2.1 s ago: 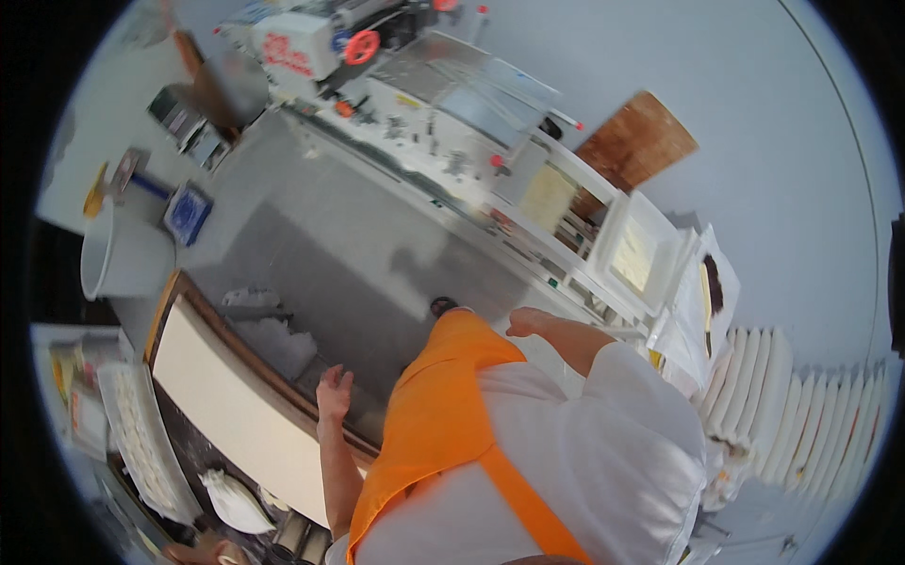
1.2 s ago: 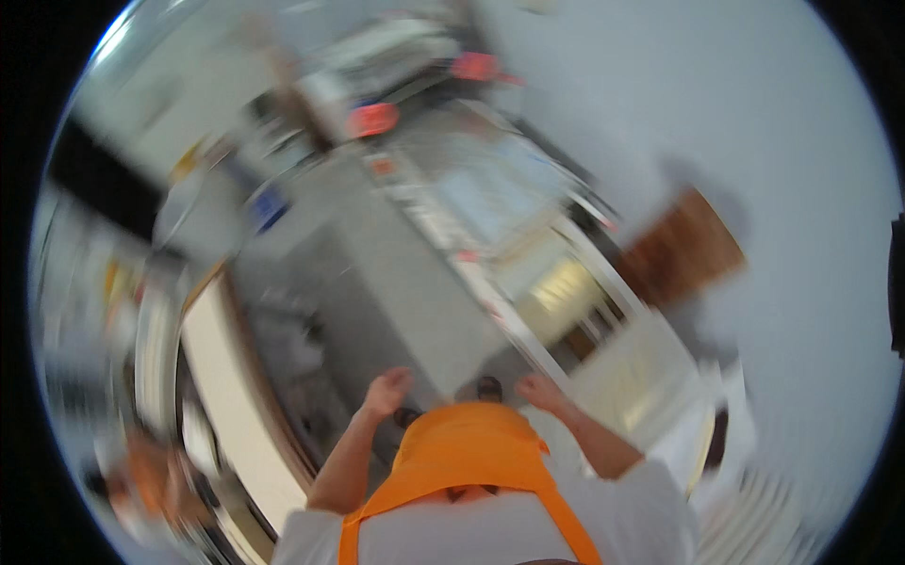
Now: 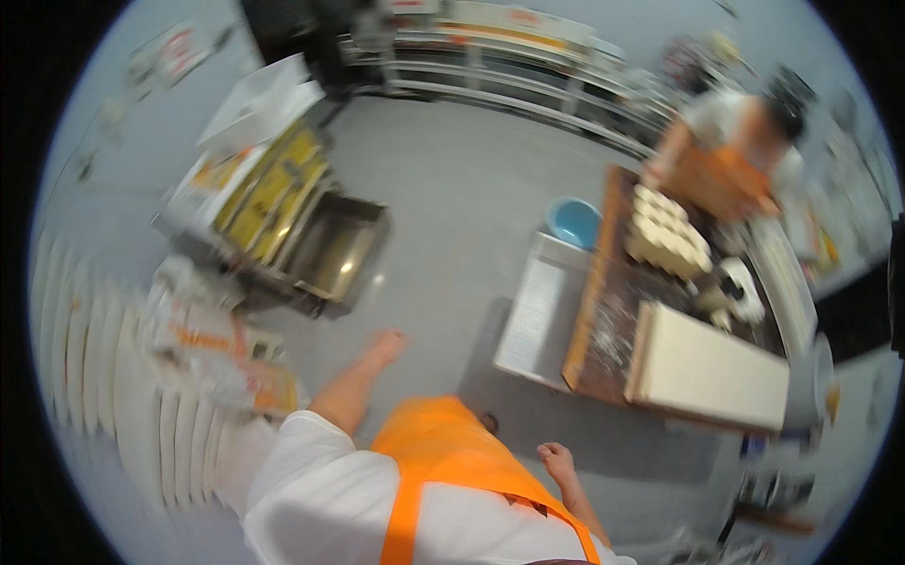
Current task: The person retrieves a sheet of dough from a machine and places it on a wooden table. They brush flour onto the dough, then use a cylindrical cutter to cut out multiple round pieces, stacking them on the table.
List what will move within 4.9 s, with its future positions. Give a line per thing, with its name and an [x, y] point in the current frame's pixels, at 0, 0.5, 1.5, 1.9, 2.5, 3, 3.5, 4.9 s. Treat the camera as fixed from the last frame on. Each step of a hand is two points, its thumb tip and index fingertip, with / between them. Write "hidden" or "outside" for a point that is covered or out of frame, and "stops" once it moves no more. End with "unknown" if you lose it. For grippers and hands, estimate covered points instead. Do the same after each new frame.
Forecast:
cream-handled brush with dark red bristles: hidden [239, 118] [245, 131] [259, 77] [406, 202] [464, 435] [420, 546] [720, 501]
white plastic tub with dough scraps: outside outside outside outside outside outside outside [669, 472]
left hand: [409, 342]/[403, 342] [337, 333]/[334, 330] [247, 138]/[241, 140] [266, 81]/[266, 80] [373, 198]/[387, 188] [406, 312]/[416, 308] [476, 510]/[486, 511] [621, 468]/[617, 473]
right hand: [541, 448]/[545, 449] [473, 315]/[480, 317] [449, 170]/[454, 177] [384, 111]/[387, 108] [387, 222]/[394, 226] [436, 433]/[436, 440] [414, 524]/[406, 517] [716, 505]/[718, 503]

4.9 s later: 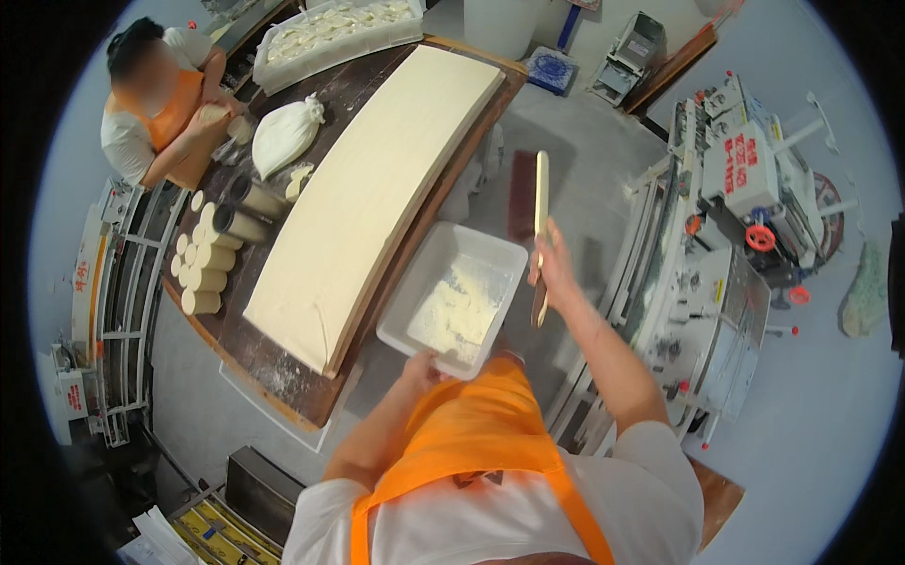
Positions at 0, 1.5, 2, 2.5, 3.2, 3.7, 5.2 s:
cream-handled brush with dark red bristles: [539, 219] [458, 198] [448, 217] [469, 181] [421, 247] [385, 298] [359, 430]
white plastic tub with dough scraps: [452, 298] [452, 275] [447, 281] [427, 309] [418, 337] [399, 381] [357, 427]
left hand: [434, 349]/[442, 352] [408, 340]/[412, 340] [405, 348]/[407, 348] [400, 370]/[395, 368] [385, 388]/[387, 386] [379, 425]/[384, 424] [334, 461]/[335, 460]
right hand: [537, 235]/[547, 217] [474, 200]/[472, 173] [463, 232]/[457, 214] [480, 202]/[477, 179] [426, 261]/[426, 241] [395, 324]/[397, 296] [374, 438]/[368, 410]

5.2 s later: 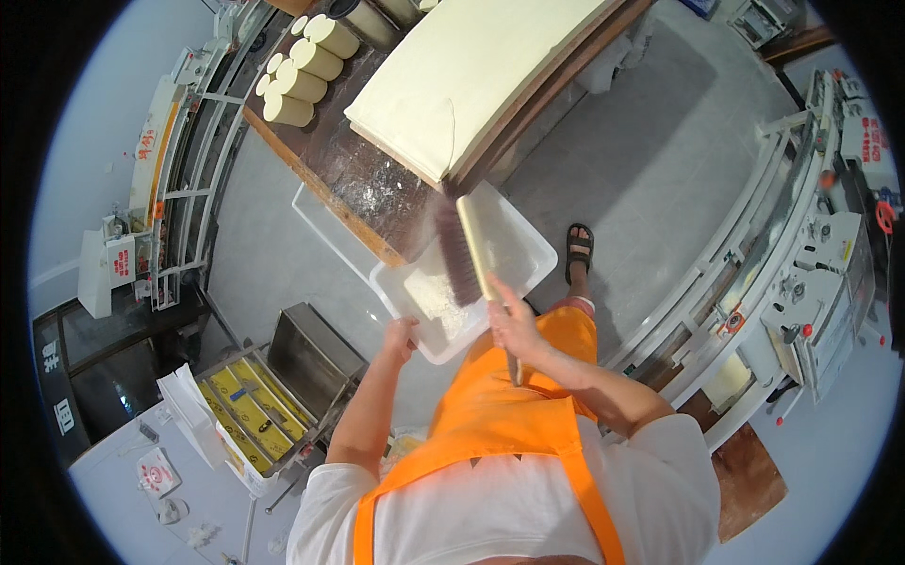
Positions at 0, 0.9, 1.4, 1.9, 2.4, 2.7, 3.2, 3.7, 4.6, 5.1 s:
cream-handled brush with dark red bristles: [477, 268] [515, 174] [392, 88] [349, 135] [354, 142] [462, 208] [473, 265] [321, 107] outside outside
white plastic tub with dough scraps: [461, 275] [475, 267] [490, 262] [501, 257] [517, 245] [504, 260] [496, 264] [523, 254] [570, 222] [618, 194]
left hand: [415, 318]/[415, 317] [432, 310]/[434, 305] [445, 309]/[445, 303] [467, 305]/[461, 296] [487, 289]/[483, 278] [481, 297]/[478, 284] [469, 308]/[468, 297] [497, 307]/[489, 300] [590, 278]/[588, 279] [649, 249]/[643, 253]
right hand: [495, 282]/[496, 244] [519, 225]/[518, 189] [428, 128]/[410, 104] [376, 154]/[360, 127] [392, 163]/[373, 138] [505, 240]/[471, 206] [513, 284]/[483, 256] [337, 103]/[336, 95] outside outside

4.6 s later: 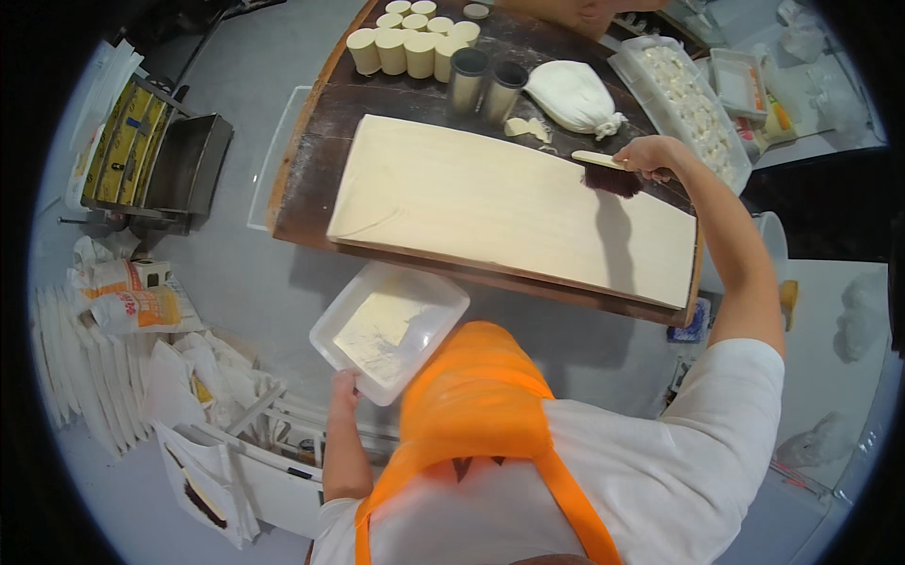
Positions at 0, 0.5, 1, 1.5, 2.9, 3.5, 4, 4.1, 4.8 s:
cream-handled brush with dark red bristles: [619, 167] [646, 187] [659, 194] [684, 203] [689, 330] [696, 286] [694, 234] [701, 226] [592, 163]
white plastic tub with dough scraps: [389, 328] [435, 352] [497, 359] [577, 375] [628, 348] [629, 348] [621, 355] [614, 363] [639, 390]
left hand: [357, 369]/[356, 366] [409, 399]/[404, 395] [481, 408]/[474, 404] [562, 416]/[553, 413] [618, 384]/[610, 384] [619, 385]/[607, 382] [605, 398]/[597, 396] [597, 405]/[591, 403] [646, 433]/[647, 431]
right hand: [621, 163]/[617, 167] [649, 185]/[647, 190] [675, 196]/[657, 186] [696, 207]/[678, 196] [699, 337]/[690, 323] [704, 306]/[697, 290] [700, 248]/[691, 231] [708, 243]/[699, 224] [605, 168]/[581, 162]

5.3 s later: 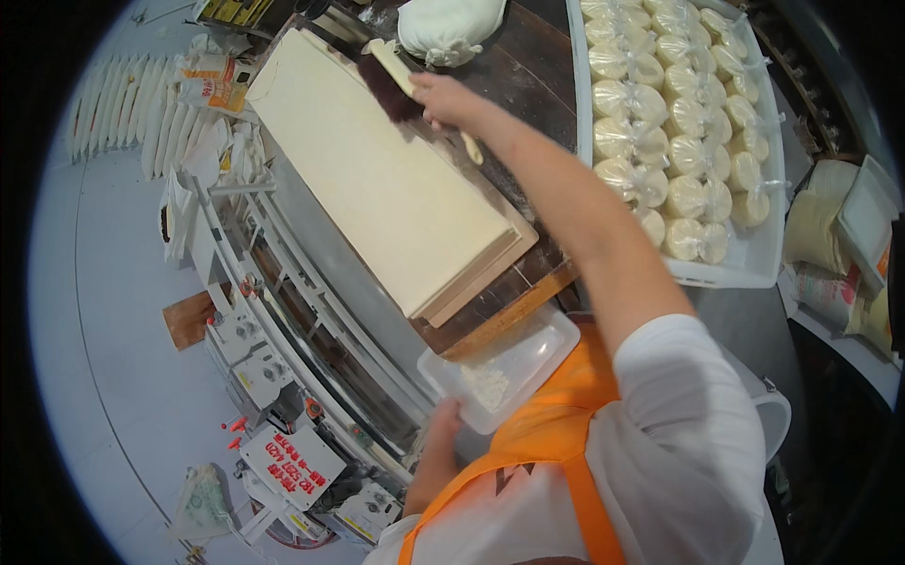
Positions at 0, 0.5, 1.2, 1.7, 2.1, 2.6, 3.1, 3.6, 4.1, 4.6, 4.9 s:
cream-handled brush with dark red bristles: [407, 89] [512, 187] [569, 313] [546, 295] [498, 250] [390, 278] [355, 282] [346, 205] [355, 261] [270, 122] [270, 117]
white plastic tub with dough scraps: [499, 362] [556, 321] [548, 321] [510, 348] [462, 359] [404, 320] [357, 273] [332, 219] [299, 169] [278, 146] [273, 152]
left hand: [459, 400]/[459, 395] [520, 360]/[517, 356] [521, 368]/[518, 362] [486, 395]/[483, 387] [436, 404]/[434, 395] [366, 350]/[364, 342] [323, 294]/[323, 287] [294, 226]/[296, 225] [267, 179]/[269, 175] [250, 154]/[255, 146] [249, 169]/[253, 162]
right hand: [420, 99]/[410, 85] [523, 208]/[515, 176] [577, 329]/[570, 298] [558, 350]/[550, 320] [518, 301]/[516, 259] [413, 320]/[413, 281] [383, 322]/[380, 289] [353, 239]/[361, 216] [347, 281]/[362, 265] [270, 137]/[282, 124] [268, 126]/[275, 122]

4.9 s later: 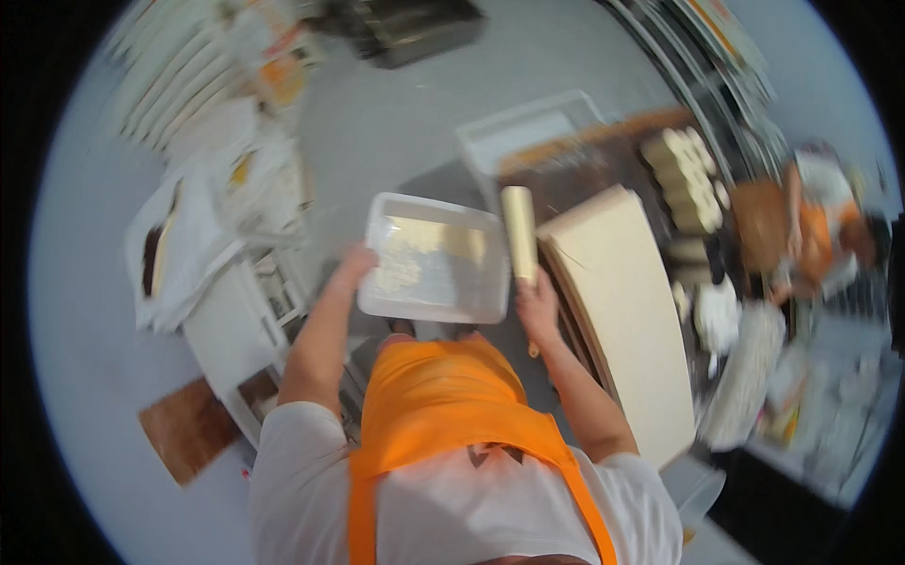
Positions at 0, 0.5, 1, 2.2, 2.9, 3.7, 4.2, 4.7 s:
cream-handled brush with dark red bristles: [523, 254] [608, 154] [277, 291] hidden hidden hidden hidden hidden
white plastic tub with dough scraps: [434, 260] [319, 280] [257, 317] hidden hidden hidden hidden hidden
left hand: [378, 260]/[379, 247] [292, 345]/[291, 339] [232, 364]/[224, 368] [450, 245]/[457, 205] [612, 244]/[617, 203] [630, 378]/[656, 349] [654, 427]/[677, 403] [663, 436]/[684, 417]
right hand: [529, 275]/[530, 269] [596, 165]/[592, 169] [315, 292]/[299, 272] [505, 357]/[515, 347] [603, 365]/[603, 358] [646, 388]/[665, 392] [679, 415]/[691, 423] [656, 434]/[675, 440]

